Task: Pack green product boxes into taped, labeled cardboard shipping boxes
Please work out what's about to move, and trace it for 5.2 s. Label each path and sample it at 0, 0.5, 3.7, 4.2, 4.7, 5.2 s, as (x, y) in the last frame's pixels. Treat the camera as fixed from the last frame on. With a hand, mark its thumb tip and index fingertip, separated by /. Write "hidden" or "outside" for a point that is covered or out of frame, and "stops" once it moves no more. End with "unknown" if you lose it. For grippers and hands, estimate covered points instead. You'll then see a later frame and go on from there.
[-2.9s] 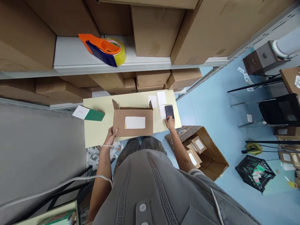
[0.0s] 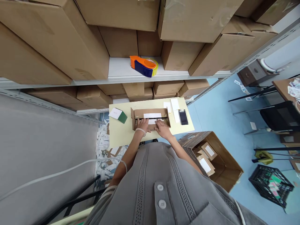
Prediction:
left hand: (153, 130)/(150, 120) (148, 128)/(152, 122) (146, 133)/(143, 128) (146, 133)/(144, 130) stops
right hand: (156, 128)/(154, 121) (158, 113)/(157, 104) unknown

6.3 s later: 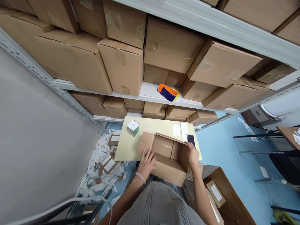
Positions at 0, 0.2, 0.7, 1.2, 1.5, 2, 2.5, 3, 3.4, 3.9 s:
labeled cardboard shipping box: (167, 156) (164, 157) (130, 218) outside outside hidden hidden hidden hidden hidden
left hand: (155, 167)/(155, 158) (151, 166)/(153, 156) outside outside unknown
right hand: (190, 149)/(184, 142) (188, 151)/(184, 145) (156, 182)/(155, 174) outside outside unknown

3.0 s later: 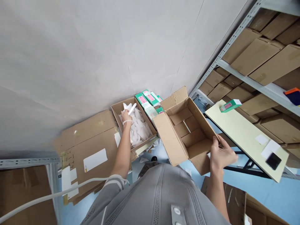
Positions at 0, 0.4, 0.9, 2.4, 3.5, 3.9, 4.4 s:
labeled cardboard shipping box: (185, 130) (181, 129) (177, 131) (176, 131) (185, 133) (199, 133) (241, 136)
bunch of white paper packets: (130, 110) (133, 86) (181, 112) (181, 128) (191, 124) (202, 132) (240, 135)
left hand: (128, 117)/(129, 113) (136, 102)/(137, 95) (177, 122)/(180, 118) (170, 123)/(178, 124) (184, 109)/(197, 104) (209, 125)/(216, 117) (234, 119)/(237, 115)
right hand: (217, 138)/(220, 136) (212, 137)/(214, 135) (209, 137)/(209, 134) (208, 136)/(208, 134) (218, 139)/(216, 138) (233, 144)/(232, 142) (273, 155)/(270, 155)

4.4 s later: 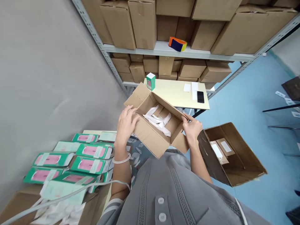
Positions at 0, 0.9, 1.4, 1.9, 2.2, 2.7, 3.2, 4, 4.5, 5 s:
labeled cardboard shipping box: (158, 121) (170, 97) (172, 89) (171, 87) (171, 88) (171, 88) (172, 83) stops
green product box: (151, 81) (151, 81) (151, 81) (151, 81) (151, 80) (150, 82) (153, 65) (172, 90) (170, 93) (171, 93)
bunch of white paper packets: (157, 121) (170, 62) (172, 59) (176, 50) stops
left hand: (138, 117)/(139, 110) (158, 88)/(160, 86) (159, 90)/(158, 85) (156, 85)/(151, 81) (153, 77)/(150, 73) (150, 79)/(149, 75) (150, 64)/(145, 59) (165, 84)/(162, 83) (169, 89)/(167, 89) (168, 88)/(167, 89)
right hand: (184, 117)/(186, 115) (190, 94)/(191, 95) (186, 83)/(184, 83) (181, 84)/(181, 81) (174, 96)/(175, 92) (177, 95)/(177, 92) (175, 70)/(176, 67) (179, 89)/(181, 90) (175, 92)/(178, 94) (175, 93)/(176, 94)

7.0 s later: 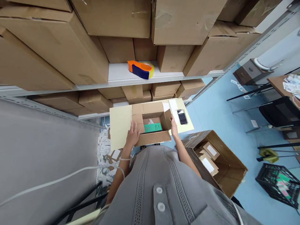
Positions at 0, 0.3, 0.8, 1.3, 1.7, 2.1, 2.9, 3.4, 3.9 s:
left hand: (140, 131)/(136, 123) (140, 131)/(136, 123) (137, 132)/(137, 123) (131, 143)/(138, 130) (135, 133)/(135, 126) (135, 126)/(131, 120) (133, 116)/(130, 112) (129, 113)/(132, 112) (134, 120)/(132, 116)
right hand: (172, 118)/(170, 114) (160, 124)/(162, 116) (157, 127)/(159, 120) (157, 126)/(159, 121) (166, 119)/(162, 118) (167, 122)/(168, 116) (166, 124)/(165, 122) stops

